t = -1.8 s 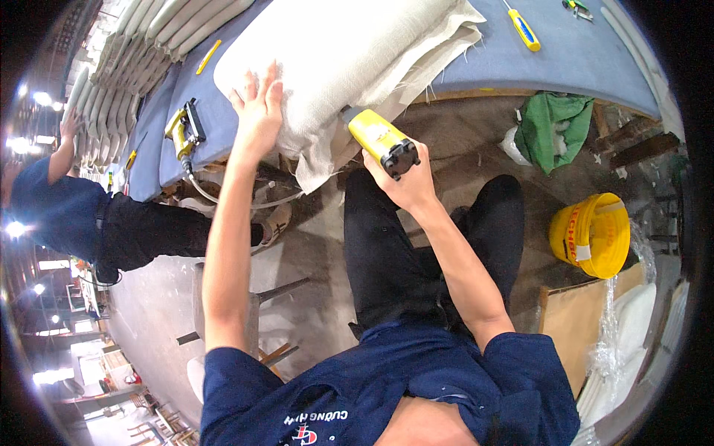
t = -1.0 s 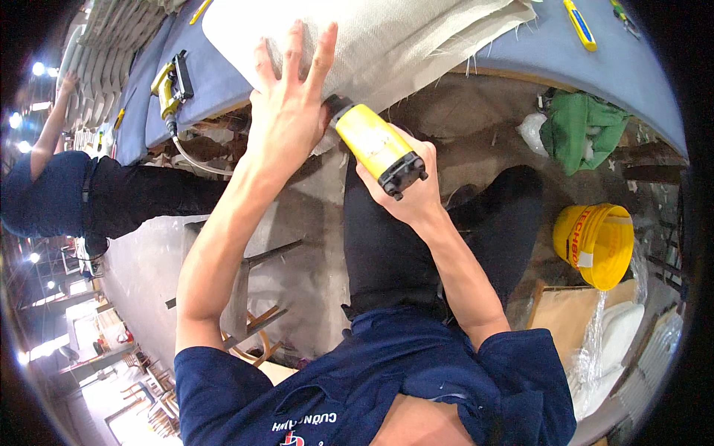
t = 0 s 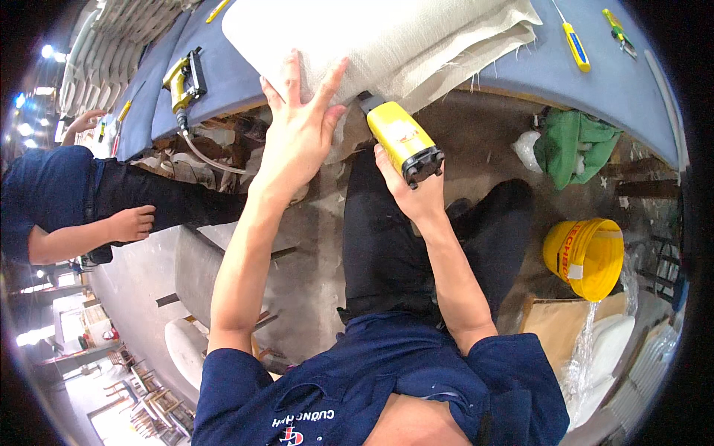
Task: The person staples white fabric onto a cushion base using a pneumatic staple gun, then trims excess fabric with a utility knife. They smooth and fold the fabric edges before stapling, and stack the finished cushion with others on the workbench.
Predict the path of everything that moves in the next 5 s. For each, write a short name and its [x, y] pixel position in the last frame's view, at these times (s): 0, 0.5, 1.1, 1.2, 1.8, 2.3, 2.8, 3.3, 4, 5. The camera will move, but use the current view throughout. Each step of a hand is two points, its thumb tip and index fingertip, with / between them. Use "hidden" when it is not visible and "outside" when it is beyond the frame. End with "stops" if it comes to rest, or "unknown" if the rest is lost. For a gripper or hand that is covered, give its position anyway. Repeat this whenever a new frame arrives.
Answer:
yellow and black pneumatic staple gun: [399, 137] [377, 152] [367, 161] [372, 154] [599, 58] [611, 67] stops
white fabric-covered seat cushion: [368, 45] [368, 45] [368, 45] [368, 45] [368, 45] [368, 45] [368, 45] [353, 11] [413, 19] [402, 22]
left hand: [335, 103]/[343, 60] [326, 116]/[321, 49] [337, 112]/[313, 52] [334, 113]/[311, 54] [391, 139]/[403, 129] [351, 106]/[373, 140] [321, 72]/[304, 44] [289, 86]/[293, 58] [390, 13]/outside outside
right hand: [374, 157]/[383, 137] [362, 173]/[365, 150] [355, 178]/[359, 152] [352, 176]/[358, 156] [594, 76]/[607, 61] [592, 85]/[604, 77] [551, 59]/[560, 37] [502, 3]/[530, 29] [441, 15]/outside outside

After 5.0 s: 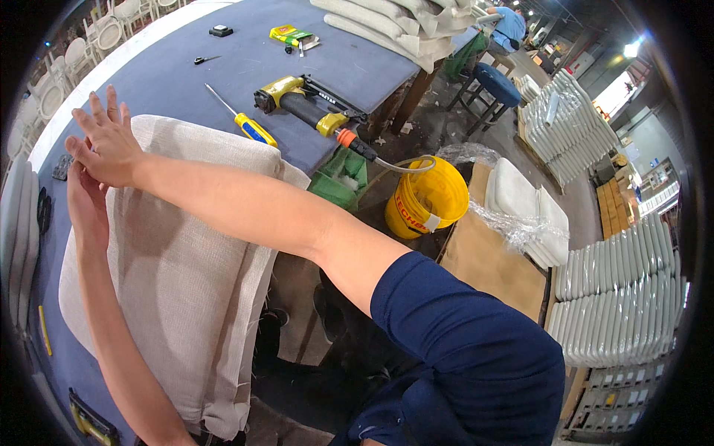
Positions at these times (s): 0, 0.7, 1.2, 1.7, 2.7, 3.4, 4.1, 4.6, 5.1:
white fabric-covered seat cushion: [173, 262] [173, 262] [173, 262] [173, 262] [173, 262] [175, 214] [173, 208] stops
yellow utility knife: hidden hidden hidden hidden hidden [96, 337] [356, 372] [334, 417] [291, 400]
left hand: [75, 158]/[91, 138] [120, 111]/[130, 88] [128, 111]/[131, 90] [120, 117]/[130, 95] [328, 318]/[333, 283] [108, 362]/[94, 363] [253, 383]/[225, 375] [143, 369]/[141, 372] [143, 362]/[158, 355]
right hand: [68, 146]/[79, 115] [109, 95]/[102, 73] [119, 88]/[104, 70] [113, 97]/[104, 75] [123, 149]/[123, 146] [196, 97]/[231, 77] [355, 302]/[305, 287] [338, 354]/[303, 344] [306, 352]/[257, 336]

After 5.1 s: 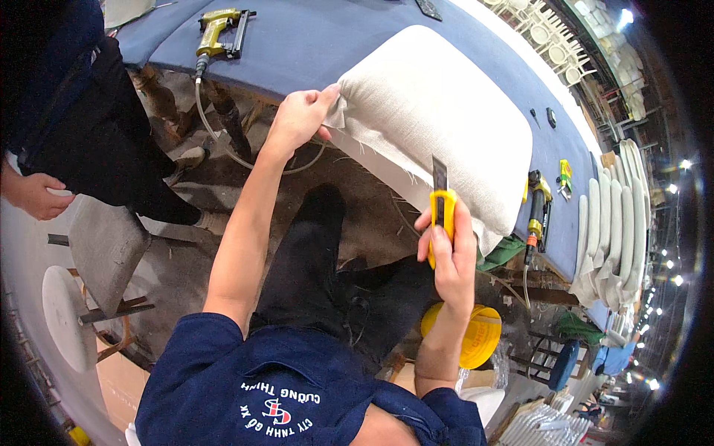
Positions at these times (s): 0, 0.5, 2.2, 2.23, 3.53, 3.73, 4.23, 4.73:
yellow utility knife: [442, 214] [381, 106] [369, 127] [370, 129] [357, 101] [355, 103] [350, 105] [364, 114]
left hand: [337, 92]/[333, 107] [344, 109]/[337, 120] [349, 134]/[341, 136] [347, 138]/[340, 140] [328, 116]/[319, 119] [328, 116]/[318, 119] [322, 112]/[310, 118] [330, 128]/[316, 136]
right hand: [435, 228]/[440, 190] [392, 125]/[381, 91] [383, 144]/[369, 122] [385, 146]/[371, 124] [368, 110]/[351, 90] [369, 112]/[353, 96] [373, 121]/[350, 98] [394, 138]/[372, 111]

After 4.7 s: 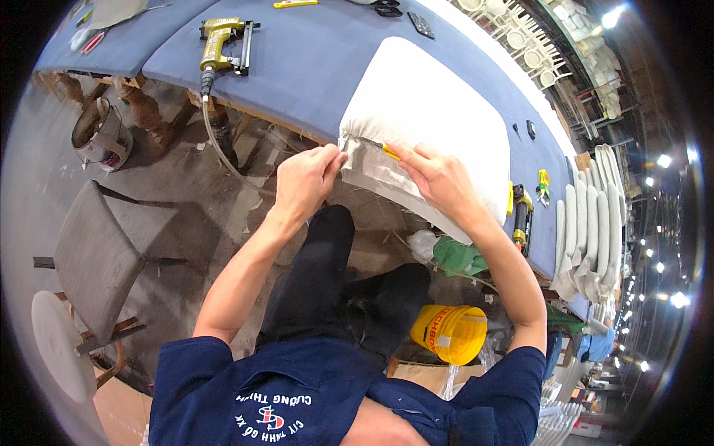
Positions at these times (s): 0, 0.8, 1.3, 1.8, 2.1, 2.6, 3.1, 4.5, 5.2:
yellow utility knife: [389, 151] [368, 176] [378, 178] [372, 171] [368, 170] [370, 181] [368, 180] [383, 151] [392, 158]
left hand: [345, 156]/[330, 162] [352, 108]/[337, 116] [338, 161]/[331, 169] [342, 168]/[336, 176] [349, 168]/[345, 174] [344, 174]/[337, 182] [348, 177]/[338, 186] [349, 152]/[340, 150] [350, 160]/[339, 160]
right hand: [405, 166]/[387, 141] [373, 195]/[371, 167] [370, 187]/[360, 163] [362, 183]/[355, 165] [357, 179]/[355, 164] [357, 189]/[354, 173] [352, 187]/[354, 173] [389, 160]/[378, 139] [392, 167]/[384, 144]

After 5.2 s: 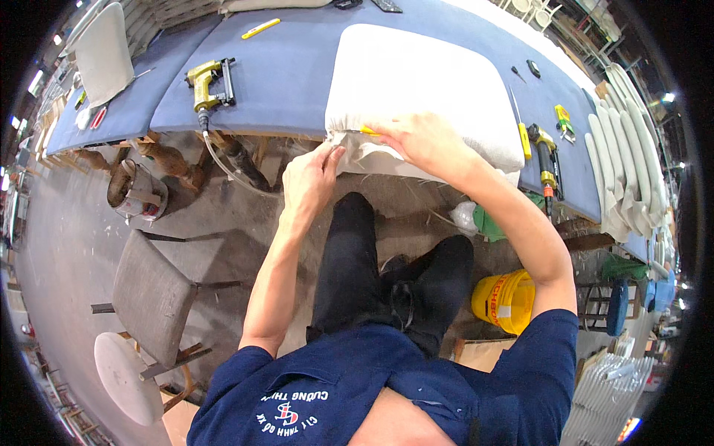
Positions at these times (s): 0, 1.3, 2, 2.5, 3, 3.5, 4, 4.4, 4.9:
yellow utility knife: [369, 130] [466, 153] [518, 164] [528, 166] [520, 170] [539, 170] [557, 132] stops
strip of white fabric: hidden [435, 211] [495, 274] [503, 283] [442, 317] [294, 266] [454, 295] [503, 317] [486, 329]
left hand: [341, 146]/[335, 150] [420, 265]/[409, 265] [455, 376]/[447, 362] [446, 398]/[434, 382] [358, 420]/[359, 401] [270, 242]/[274, 228] [454, 289]/[458, 287] [513, 301]/[508, 298] [458, 298]/[455, 303]
right hand: [381, 141]/[367, 122] [480, 162]/[471, 147] [531, 174]/[522, 158] [539, 175]/[533, 163] [531, 178]/[528, 165] [545, 189]/[556, 159] [463, 288]/[451, 270] [472, 335]/[465, 323] [519, 349]/[516, 323]

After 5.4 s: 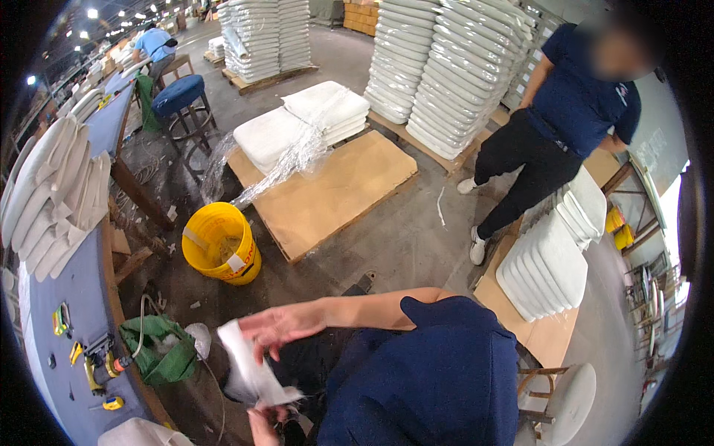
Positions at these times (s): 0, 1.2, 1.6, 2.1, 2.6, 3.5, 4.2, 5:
white fabric-covered seat cushion: [143, 435] [143, 435] [143, 435] [143, 435] outside hidden hidden hidden
strip of white fabric: [253, 368] [188, 241] hidden hidden hidden hidden hidden hidden
left hand: [250, 407]/[269, 400] outside outside outside unknown
right hand: [264, 346]/[233, 341] [217, 247]/[212, 232] [272, 383]/[244, 370] [260, 387]/[226, 380] [258, 381]/[235, 387] [63, 310]/[71, 322] unknown

